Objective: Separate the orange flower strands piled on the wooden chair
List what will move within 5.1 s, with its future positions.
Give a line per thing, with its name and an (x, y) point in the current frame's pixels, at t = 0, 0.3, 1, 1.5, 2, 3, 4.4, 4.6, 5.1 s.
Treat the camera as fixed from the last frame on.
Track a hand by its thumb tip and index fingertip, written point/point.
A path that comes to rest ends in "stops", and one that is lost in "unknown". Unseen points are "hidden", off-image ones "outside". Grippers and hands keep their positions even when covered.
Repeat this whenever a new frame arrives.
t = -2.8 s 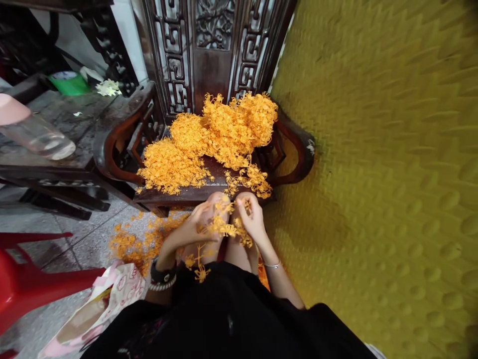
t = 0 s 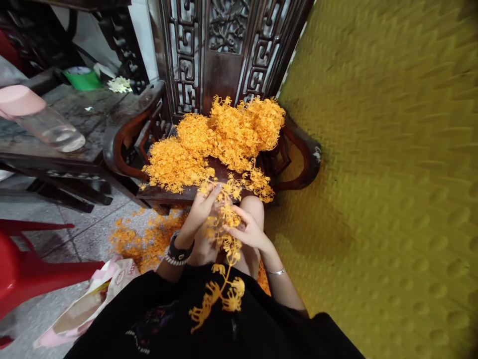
orange plastic flower strand: (226, 239) (222, 211) (221, 208) (229, 249) (236, 231) (239, 258) (268, 211) (241, 202) (242, 228)
left hand: (222, 186)/(224, 188) (223, 188)/(227, 192) (217, 175)/(214, 189) (152, 138)/(155, 160) (205, 190)/(228, 185) (136, 129)/(151, 147) (236, 197)/(225, 210) (225, 175)/(215, 189) (184, 135)/(181, 144)
right hand: (225, 227)/(222, 212) (234, 214)/(232, 199) (219, 198)/(218, 202) (230, 221)/(237, 242) (234, 200)/(244, 218) (247, 224)/(254, 249) (230, 214)/(235, 217) (228, 202)/(231, 209) (249, 197)/(238, 207)

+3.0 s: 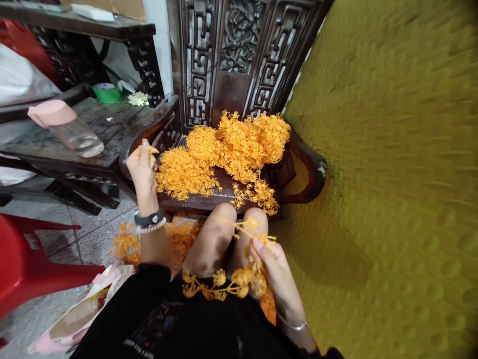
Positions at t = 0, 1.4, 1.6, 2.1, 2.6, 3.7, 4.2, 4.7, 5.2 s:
orange plastic flower strand: (240, 267) (271, 222) (244, 211) (244, 237) (248, 215) (264, 206) (256, 198) (256, 217) (257, 218)
left hand: (151, 138)/(162, 154) (240, 206)/(229, 218) (230, 184)/(219, 197) (193, 144)/(189, 152) (194, 158)/(191, 156) (189, 163)/(187, 167) (252, 203)/(251, 195) (250, 207)/(249, 203) (241, 209)/(243, 208)
right hand: (250, 234)/(256, 259) (233, 223)/(237, 226) (232, 210)/(234, 218) (252, 207)/(241, 216) (265, 186)/(254, 174) (293, 182)/(276, 175) (271, 178)/(255, 175) (280, 184)/(263, 181) (270, 197)/(256, 190)

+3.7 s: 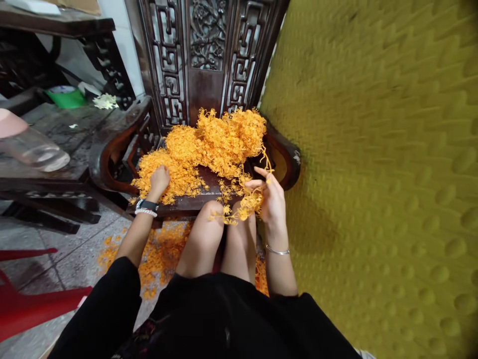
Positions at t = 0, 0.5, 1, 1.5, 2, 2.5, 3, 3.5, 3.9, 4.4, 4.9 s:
orange plastic flower strand: (248, 199) (239, 193) (241, 211) (243, 211) (244, 235) (229, 233) (227, 228) (222, 225) (222, 221) (219, 230) (219, 228)
left hand: (171, 166)/(169, 170) (235, 199)/(235, 190) (234, 202)/(234, 198) (227, 206)/(229, 204) (220, 182)/(215, 175) (216, 198)/(221, 199) (215, 204)/(200, 187) (213, 200)/(213, 193) (217, 195)/(216, 186) (220, 189)/(218, 187) (204, 175)/(199, 195)
right hand: (271, 173)/(256, 168) (250, 172)/(235, 170) (259, 176)/(244, 175) (252, 189)/(238, 184) (245, 200)/(241, 188) (252, 200)/(246, 192) (252, 201)/(246, 197) (245, 209)/(240, 201) (235, 216)/(232, 205) (227, 220)/(220, 211) (230, 219)/(221, 213)

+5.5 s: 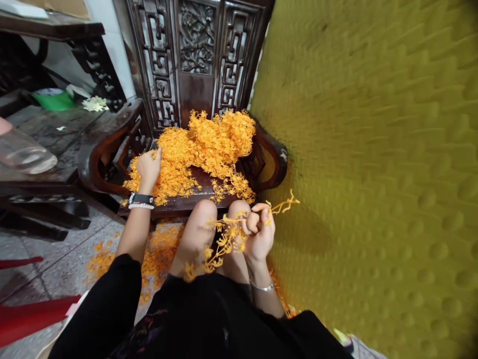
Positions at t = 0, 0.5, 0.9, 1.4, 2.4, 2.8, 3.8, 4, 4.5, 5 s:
orange plastic flower strand: (233, 234) (237, 221) (247, 221) (250, 224) (223, 210) (226, 225) (221, 232) (267, 224) (250, 225) (244, 222)
left hand: (162, 151)/(160, 162) (209, 180)/(213, 175) (245, 221)/(244, 213) (240, 228)/(234, 224) (207, 195)/(212, 190) (189, 175)/(208, 189) unknown
right hand: (269, 209)/(255, 214) (271, 189)/(265, 199) (268, 189)/(263, 201) (279, 185)/(254, 185) (228, 212)/(224, 212) (219, 214)/(223, 219) (234, 213)/(232, 215) (265, 211)/(263, 207) (258, 208)/(253, 214) (246, 205)/(246, 213)

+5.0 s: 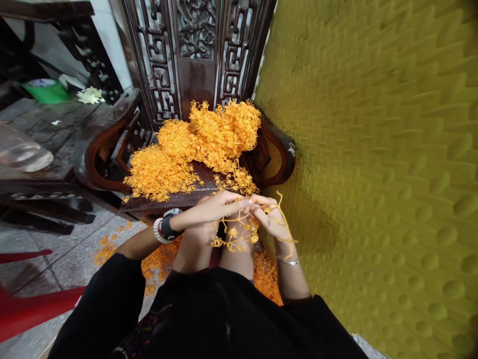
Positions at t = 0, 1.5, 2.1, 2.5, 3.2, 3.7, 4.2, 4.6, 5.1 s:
orange plastic flower strand: (248, 224) (236, 191) (223, 202) (224, 208) (229, 210) (226, 198) (235, 198) (224, 215) (220, 193)
left hand: (246, 198)/(234, 207) (238, 198)/(232, 176) (226, 193)/(220, 197) (224, 199)/(222, 202) (235, 216)/(234, 214) (209, 202)/(209, 202) (217, 228)/(222, 235) (243, 184)/(239, 178) (230, 145)/(215, 165)
right hand: (251, 206)/(250, 214) (256, 180)/(244, 177) (237, 198)/(234, 186) (230, 206)/(228, 194) (243, 205)/(243, 198) (250, 199)/(254, 198) (246, 191)/(246, 187) (228, 202)/(227, 205) (226, 183)/(218, 185)

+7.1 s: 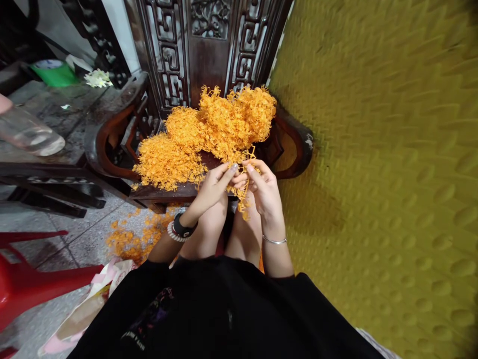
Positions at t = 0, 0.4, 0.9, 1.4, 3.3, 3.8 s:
orange plastic flower strand: (243, 182) (247, 183) (244, 179) (236, 195) (262, 149) (259, 173)
left hand: (236, 166)/(236, 177) (186, 145)/(188, 140) (184, 152)/(177, 144) (241, 177)/(244, 176) (114, 143)/(131, 159) (176, 161)/(150, 145)
right hand: (249, 165)/(246, 164) (267, 165)/(266, 166) (260, 164)/(262, 164) (250, 169)/(252, 169) (297, 165)/(298, 156) (288, 161)/(295, 149)

